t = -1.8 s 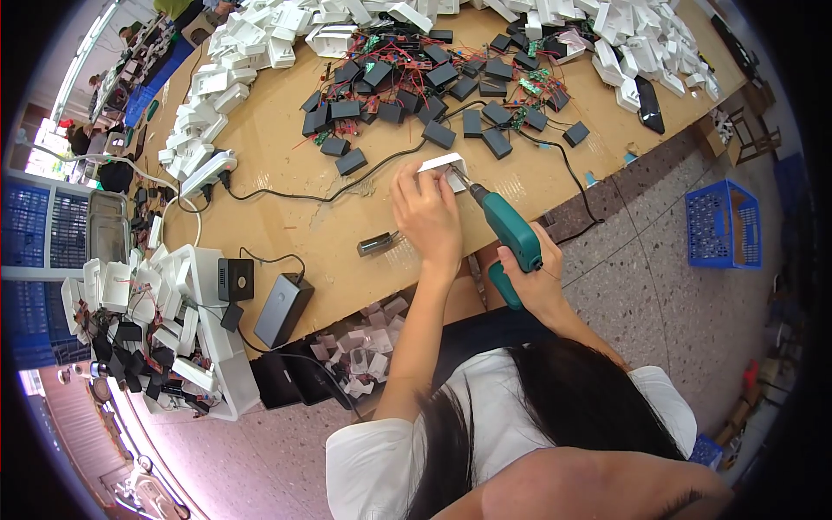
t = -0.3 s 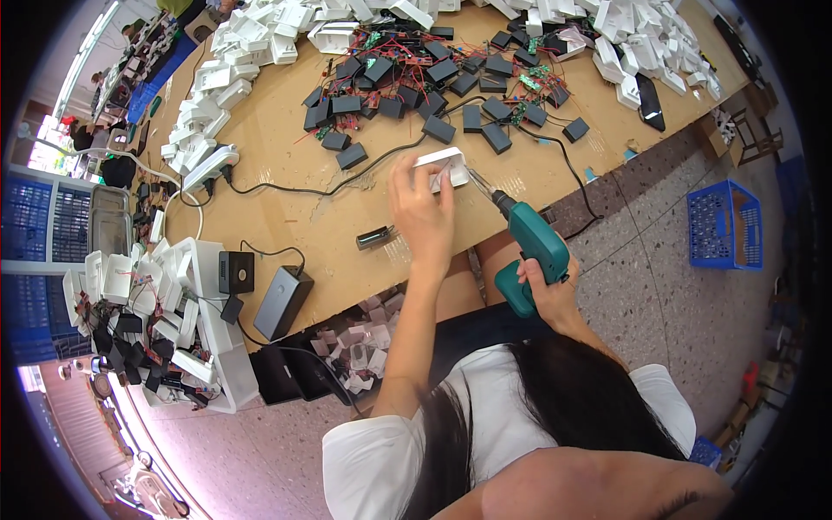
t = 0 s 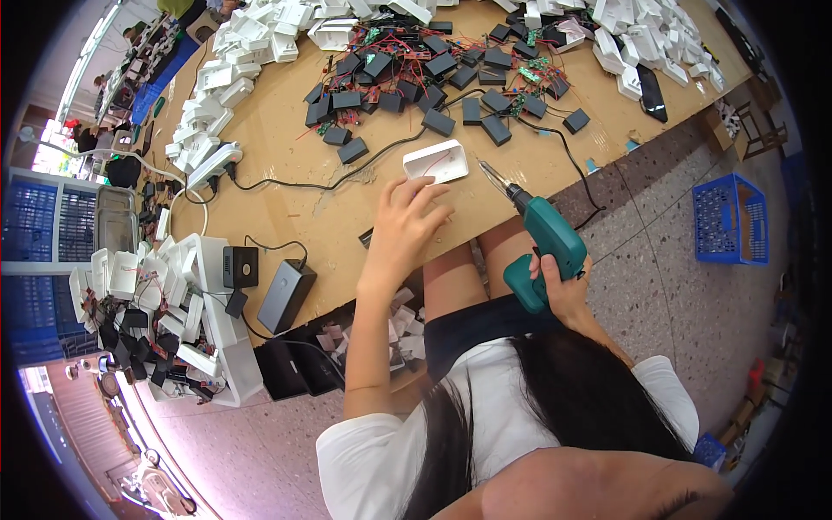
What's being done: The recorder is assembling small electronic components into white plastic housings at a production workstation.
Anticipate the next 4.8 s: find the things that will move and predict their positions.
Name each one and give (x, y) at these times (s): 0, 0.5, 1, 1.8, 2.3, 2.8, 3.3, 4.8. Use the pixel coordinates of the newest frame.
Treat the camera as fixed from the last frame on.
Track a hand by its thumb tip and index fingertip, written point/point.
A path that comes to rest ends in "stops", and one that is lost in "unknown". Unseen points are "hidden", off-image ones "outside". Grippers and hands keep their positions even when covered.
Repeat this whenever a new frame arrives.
green soldering gun: (553, 235) (589, 240) (593, 253) (589, 237) (597, 234) (564, 222) (545, 200) (532, 202)
white plastic housing: (435, 162) (435, 162) (435, 162) (435, 162) (455, 158) (463, 155) (459, 150) (457, 152)
black battery module with wires: (367, 238) (382, 235) (397, 242) (387, 236) (378, 227) stops
left hand: (440, 219)/(447, 211) (484, 226)/(484, 219) (541, 275)/(538, 266) (515, 241)/(512, 236) (463, 167)/(457, 166) (474, 162)/(467, 160) (469, 154)/(465, 153) (463, 158)/(457, 153)
right hand: (536, 253)/(537, 248) (548, 263)/(550, 235) (545, 279)/(568, 257) (547, 250)/(556, 238) (576, 264)/(582, 248) (553, 247)/(558, 233) (539, 219)/(542, 208) (525, 223)/(532, 212)

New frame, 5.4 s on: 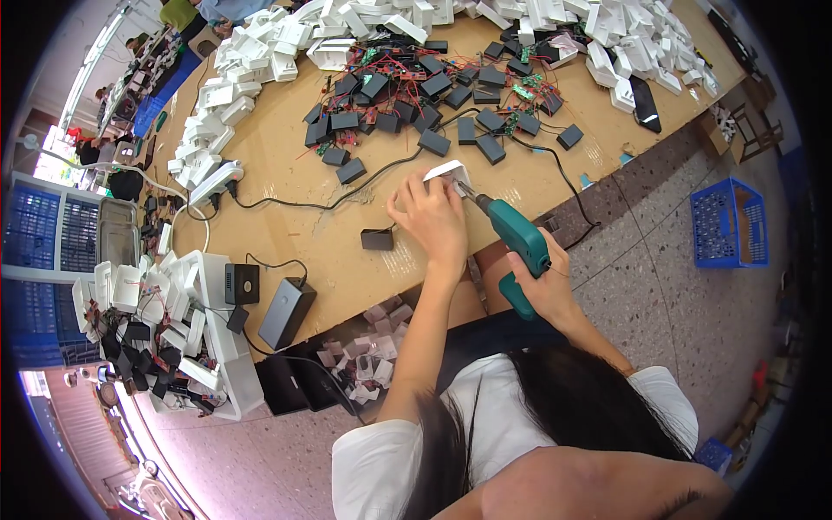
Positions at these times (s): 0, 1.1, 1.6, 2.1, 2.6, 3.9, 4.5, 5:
green soldering gun: (517, 233) (633, 321) (602, 417) (550, 410) (646, 224) (665, 239) (699, 250) (708, 257)
white plastic housing: (447, 175) (465, 247) (423, 423) hidden hidden hidden hidden hidden
black battery module with wires: (377, 239) (377, 239) (435, 311) hidden hidden hidden hidden hidden
white plastic housing: hidden hidden hidden hidden (331, 12) (474, 194) (483, 203) (483, 203)
black battery module with wires: hidden hidden hidden hidden hidden (343, 92) (352, 83) (365, 72)
left hand: (450, 190)/(443, 184) (466, 252)/(449, 235) (426, 428)/(399, 402) (363, 424)/(340, 413) (383, 54)/(383, 60) (497, 227)/(505, 208) (397, 114)/(403, 110) (342, 57)/(340, 56)
right hand: (511, 252)/(515, 242) (619, 343)/(606, 321) (581, 437)/(571, 407) (538, 430)/(533, 399) (638, 249)/(618, 228) (660, 264)/(636, 245) (696, 273)/(674, 253) (706, 281)/(684, 261)

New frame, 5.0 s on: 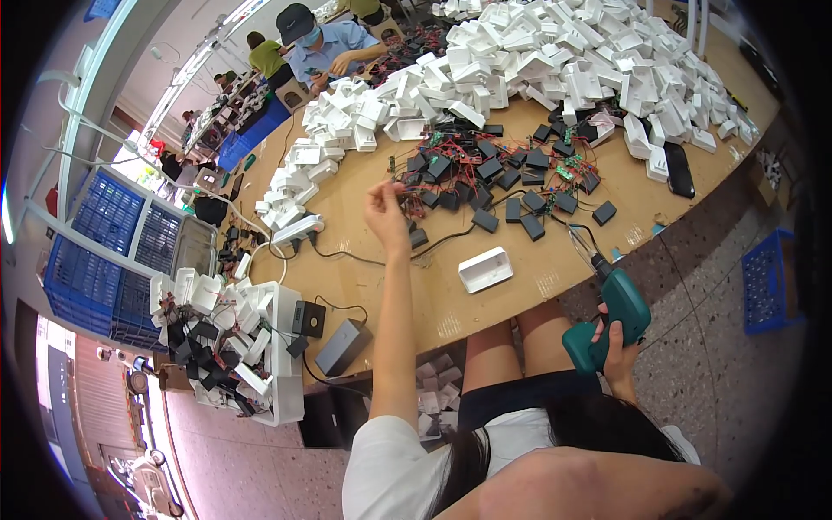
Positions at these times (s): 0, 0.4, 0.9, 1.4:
green soldering gun: (625, 302) (616, 308) (585, 317) (585, 316)
black battery module with wires: (398, 194) (416, 315) (457, 321) (454, 322)
left hand: (388, 183)/(388, 182) (409, 251)/(409, 250) (504, 286)/(503, 282) (502, 311)/(498, 299)
right hand: (617, 320)/(606, 306) (603, 327)/(598, 311) (572, 335)/(575, 326) (575, 334)/(577, 324)

